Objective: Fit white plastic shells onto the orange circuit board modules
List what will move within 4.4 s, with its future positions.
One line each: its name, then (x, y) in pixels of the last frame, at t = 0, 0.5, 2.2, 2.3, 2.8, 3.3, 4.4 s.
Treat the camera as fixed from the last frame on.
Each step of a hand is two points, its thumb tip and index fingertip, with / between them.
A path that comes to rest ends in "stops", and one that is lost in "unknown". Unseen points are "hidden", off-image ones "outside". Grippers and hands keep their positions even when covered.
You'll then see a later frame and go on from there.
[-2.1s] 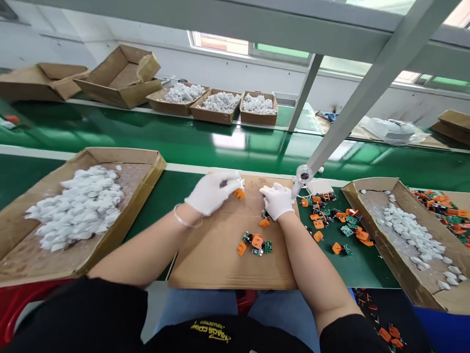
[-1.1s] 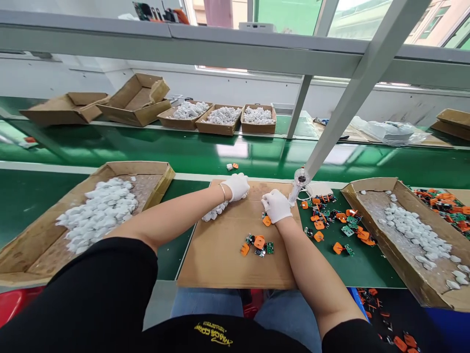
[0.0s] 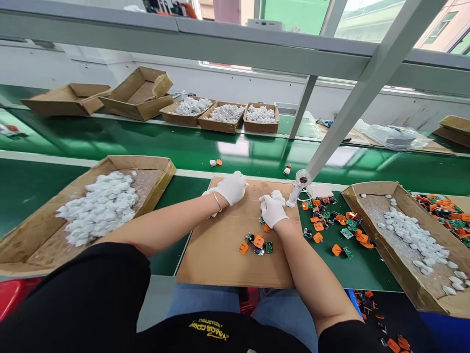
orange circuit board module: (265, 226) (265, 226) (265, 226) (265, 226) (265, 226) (265, 226) (246, 208)
left hand: (244, 185)/(242, 184) (246, 196)/(246, 193) (251, 210)/(247, 203) (251, 211)/(246, 204) (245, 208)/(246, 208) (249, 213)/(259, 206) (244, 200)/(244, 202)

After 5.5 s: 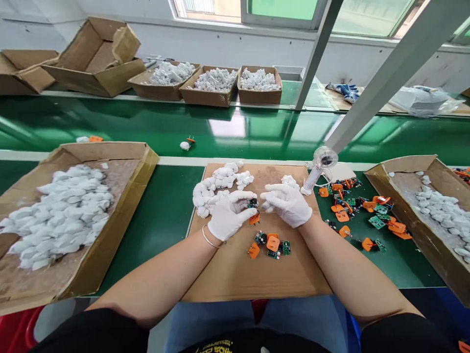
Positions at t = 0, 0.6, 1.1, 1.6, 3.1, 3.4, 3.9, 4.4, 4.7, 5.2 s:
orange circuit board module: (253, 209) (254, 213) (254, 213) (257, 219) (257, 225) (257, 227) (261, 229) (260, 219) stops
left hand: (256, 210)/(253, 197) (257, 212)/(257, 199) (257, 214)/(259, 199) (262, 217)/(262, 205) (263, 224)/(261, 211) (264, 225)/(263, 212) (264, 222)/(263, 213) (261, 221)/(262, 218) (263, 225)/(259, 226) (265, 222)/(261, 217)
right hand: (267, 197)/(264, 188) (263, 207)/(259, 197) (261, 207)/(259, 199) (262, 212)/(261, 206) (261, 220)/(262, 210) (263, 219)/(263, 211) (260, 218)/(253, 208) (256, 230)/(259, 222) (253, 240)/(256, 228) (252, 235)/(258, 225)

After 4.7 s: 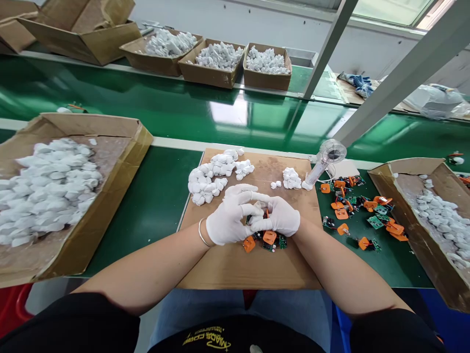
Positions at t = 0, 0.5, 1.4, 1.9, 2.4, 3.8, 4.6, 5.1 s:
orange circuit board module: (261, 213) (259, 214) (265, 226) (267, 227) (270, 226) (254, 231) (241, 229) (235, 227)
white plastic shell: (256, 220) (256, 221) (257, 223) (255, 220) (259, 216) (253, 230) (250, 231) (252, 220)
left hand: (261, 217)/(257, 218) (264, 214)/(260, 209) (269, 230)/(274, 210) (266, 229)/(274, 206) (264, 223)/(267, 200) (260, 243)/(263, 229) (261, 234)/(255, 232) (262, 230)/(261, 225)
right hand: (250, 232)/(254, 220) (249, 227)/(256, 217) (266, 225)/(261, 219) (262, 222)/(268, 212) (263, 221)/(268, 210) (262, 232)/(255, 233) (246, 242)/(254, 240) (244, 231)/(248, 230)

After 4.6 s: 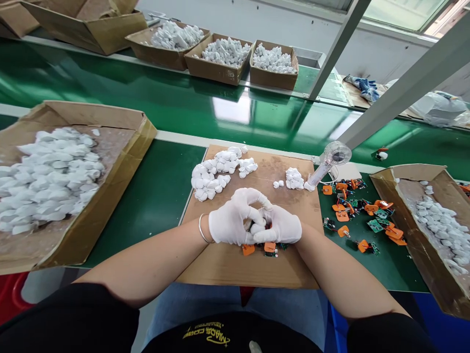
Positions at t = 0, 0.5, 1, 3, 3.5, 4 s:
orange circuit board module: (258, 226) (254, 223) (264, 222) (273, 141) (287, 149) (287, 149)
orange circuit board module: (248, 250) (248, 250) (248, 250) (248, 250) (248, 250) (257, 242)
white plastic shell: (256, 228) (259, 218) (261, 208) hidden (270, 146) (270, 146)
left hand: (263, 233)/(257, 230) (264, 228)/(263, 223) (263, 215)/(272, 201) (255, 144)/(251, 138) (251, 192)/(252, 190) (261, 251)/(269, 222)
right hand: (249, 240)/(256, 238) (247, 228)/(250, 228) (264, 204)/(264, 213) (273, 185)/(267, 182) (260, 194)/(259, 184) (261, 193)/(262, 186)

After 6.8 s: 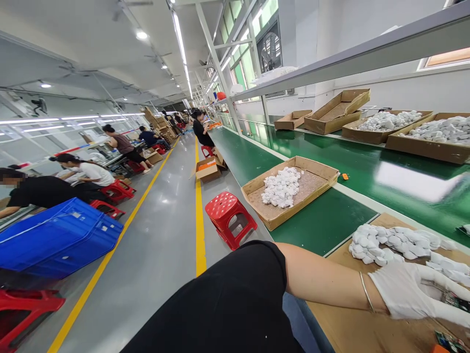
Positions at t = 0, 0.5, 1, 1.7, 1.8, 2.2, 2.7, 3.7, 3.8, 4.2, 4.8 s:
orange circuit board module: hidden hidden (460, 326) (467, 352) outside outside outside outside outside outside outside

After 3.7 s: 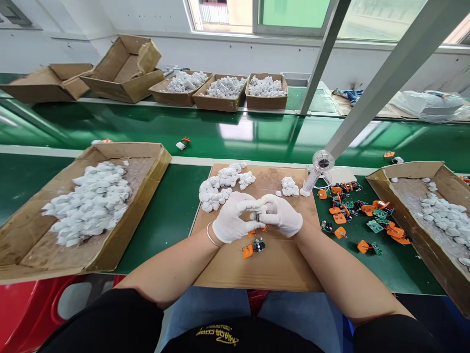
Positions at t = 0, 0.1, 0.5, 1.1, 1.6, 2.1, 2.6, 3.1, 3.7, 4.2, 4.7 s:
orange circuit board module: (260, 220) (261, 221) (261, 222) (256, 216) (264, 218) (264, 218) (270, 227) (268, 229) (265, 233) (266, 233) (262, 230)
left hand: (265, 223)/(263, 208) (265, 222)/(263, 208) (264, 221)/(263, 208) (262, 221)/(264, 200) (265, 224)/(263, 219) (265, 222)/(263, 218) (265, 228)/(270, 210) (266, 232)/(271, 211) (261, 228)/(274, 219) (267, 234)/(271, 206) (263, 226)/(265, 219)
right hand: (259, 218)/(258, 207) (261, 214)/(259, 207) (261, 215)/(260, 208) (257, 216)/(256, 210) (253, 232)/(259, 224) (252, 232)/(256, 224) (269, 221)/(255, 217) (269, 223)/(262, 218) (265, 227)/(264, 217) (269, 224)/(264, 221) (258, 227)/(259, 222)

